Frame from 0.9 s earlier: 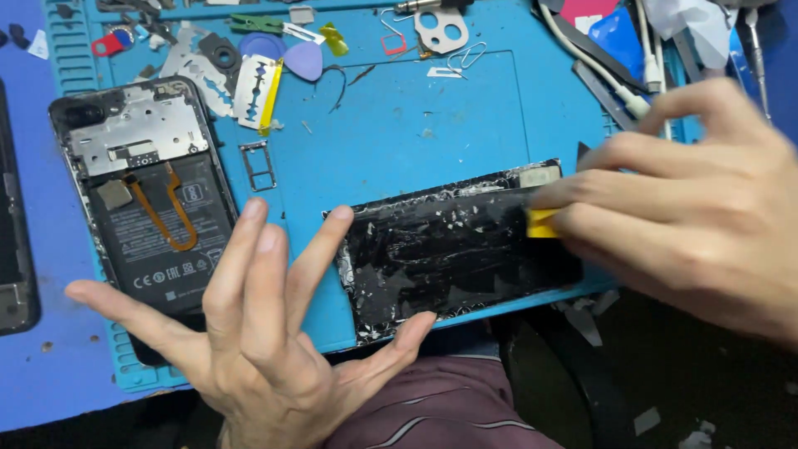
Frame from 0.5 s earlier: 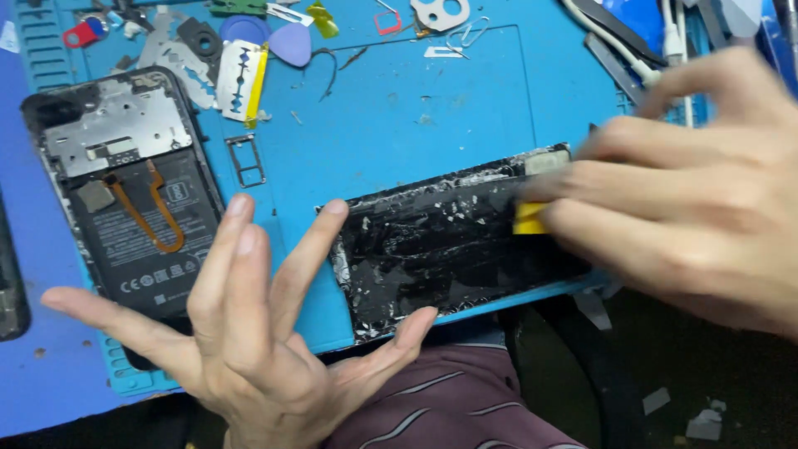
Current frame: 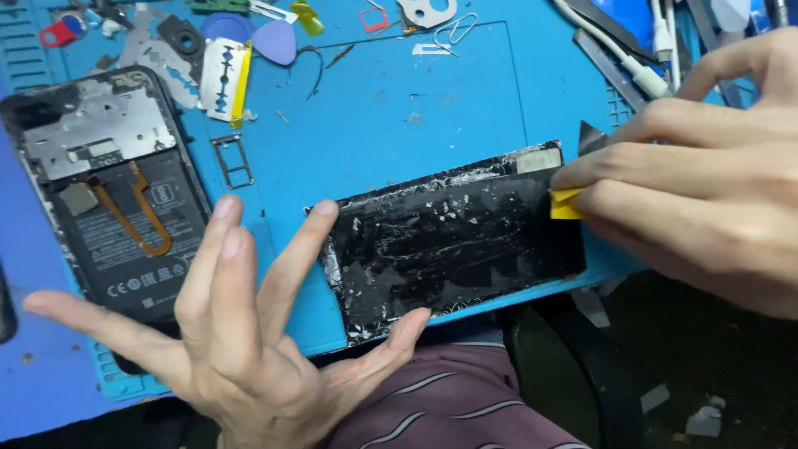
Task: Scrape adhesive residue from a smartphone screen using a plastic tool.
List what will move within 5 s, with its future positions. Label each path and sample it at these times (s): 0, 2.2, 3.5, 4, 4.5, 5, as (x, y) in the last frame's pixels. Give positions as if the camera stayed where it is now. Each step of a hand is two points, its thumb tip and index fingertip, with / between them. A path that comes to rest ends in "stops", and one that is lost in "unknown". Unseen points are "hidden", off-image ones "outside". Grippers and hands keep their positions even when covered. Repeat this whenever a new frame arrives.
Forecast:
yellow plastic card: (567, 203) (564, 263) (538, 272) (527, 264) (565, 257) (576, 259)
left hand: (445, 306)/(245, 219) (441, 319)/(263, 235) (402, 412)/(319, 207) (428, 371)/(313, 207) (416, 383)/(311, 205) (417, 374)/(317, 209)
right hand: (526, 164)/(566, 196) (577, 279)/(575, 261) (546, 290)/(563, 272) (548, 280)/(549, 264) (574, 281)/(564, 255) (592, 276)/(576, 259)

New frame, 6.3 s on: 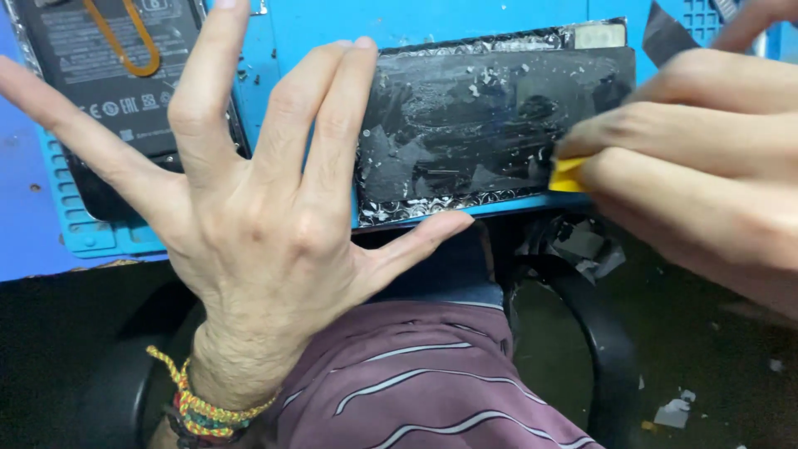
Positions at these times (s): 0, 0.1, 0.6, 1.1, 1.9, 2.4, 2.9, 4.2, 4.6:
yellow plastic card: (569, 175) (612, 176) (606, 172) (592, 173) (736, 163) outside hidden (650, 350) (610, 356)
left hand: (501, 224)/(357, 35) (518, 233)/(364, 37) (531, 250)/(364, 14) (531, 193)/(518, 0) (555, 200)/outside unknown
right hand: (620, 192)/(623, 172) (624, 195)/(625, 171) (619, 175)/(623, 163) (652, 175)/(662, 150) (659, 203)/(672, 148) (797, 363)/outside (587, 279)/(592, 290) (659, 332)/(666, 334) (712, 427)/(561, 280)

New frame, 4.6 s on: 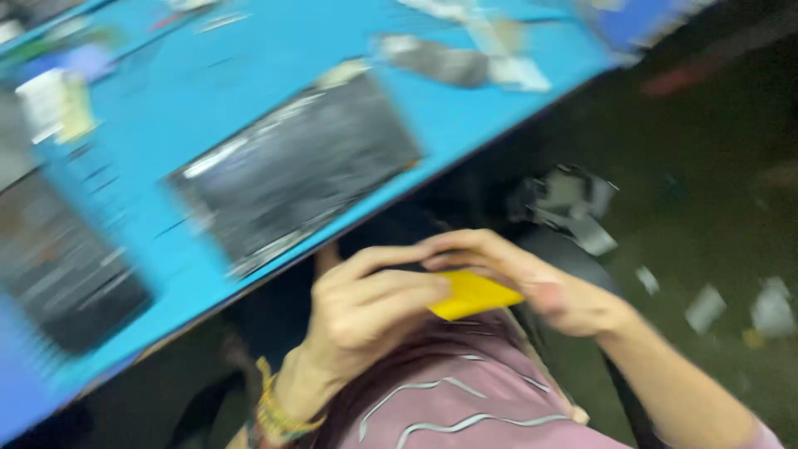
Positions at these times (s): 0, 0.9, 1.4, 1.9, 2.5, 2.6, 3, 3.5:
yellow plastic card: (474, 294) (585, 247) (639, 213) (576, 230) (584, 251) (531, 263) (399, 321) (445, 129)
left hand: (432, 301)/(448, 296) (558, 264)/(552, 274) (387, 266)/(377, 246) (362, 312)/(354, 265) (527, 279)/(527, 244) (473, 293)/(472, 304) (359, 355)/(362, 377) (308, 247)/(206, 178)
right hand: (533, 318)/(444, 249) (617, 261)/(608, 228) (636, 247)/(629, 243) (602, 231)/(600, 236) (631, 223)/(637, 214) (587, 233)/(596, 223) (402, 387)/(387, 293) (446, 163)/(442, 155)

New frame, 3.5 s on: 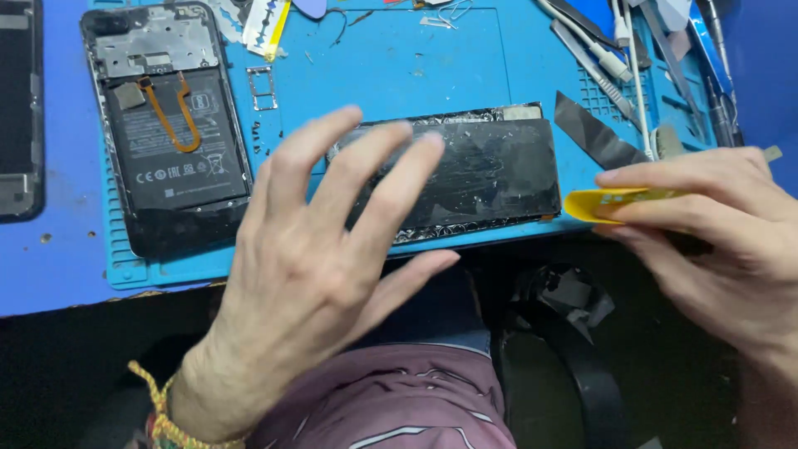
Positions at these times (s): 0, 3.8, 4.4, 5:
yellow plastic card: (617, 205) (556, 201) (571, 180) (545, 196)
left hand: (462, 257)/(433, 157) (458, 225)/(390, 86) (456, 224)/(381, 87) (454, 222)/(378, 82)
right hand: (597, 233)/(604, 226) (629, 198)/(636, 194) (584, 188)/(585, 196) (567, 176)/(574, 183)

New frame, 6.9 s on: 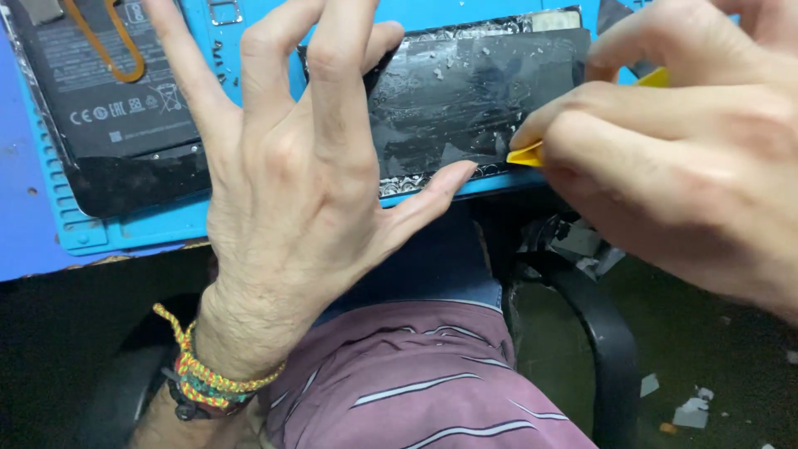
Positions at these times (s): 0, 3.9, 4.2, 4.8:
yellow plastic card: (539, 151) (608, 150) (544, 155) (532, 172)
left hand: (469, 163)/outside (528, 223)/outside (511, 218)/outside (451, 218)/outside
right hand: (615, 158)/(607, 163) (631, 141)/(644, 158) (603, 136)/(596, 144) (534, 156)/(573, 189)

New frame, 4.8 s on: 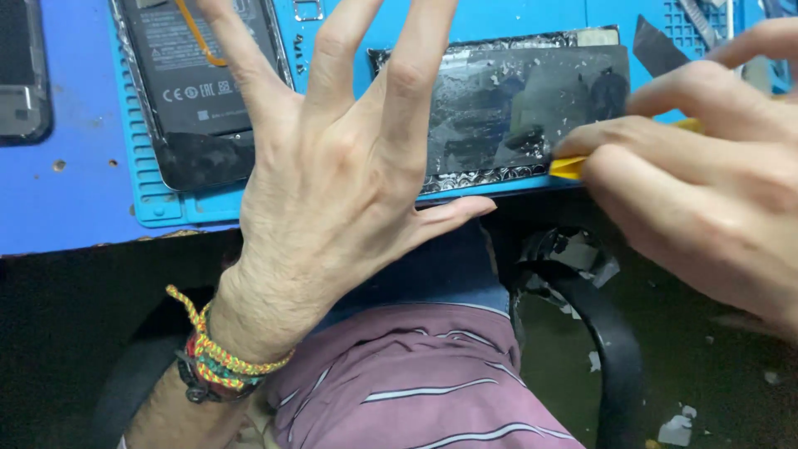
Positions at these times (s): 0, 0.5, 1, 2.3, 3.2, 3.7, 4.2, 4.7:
yellow plastic card: (579, 165) (593, 154) (606, 145) (569, 165) (542, 162) (536, 162) (550, 160) (547, 163)
left hand: (491, 209)/outside (490, 207)/outside (514, 213)/outside (501, 193)/outside (499, 201)/outside (496, 201)/outside (503, 196)/outside (505, 205)/outside
right hand: (584, 149)/(615, 182) (603, 138)/(625, 170) (614, 148)/(635, 160) (571, 162)/(598, 189) (570, 166)/(573, 164) (553, 155)/(550, 166) (557, 169)/(580, 180) (513, 140)/(537, 170)

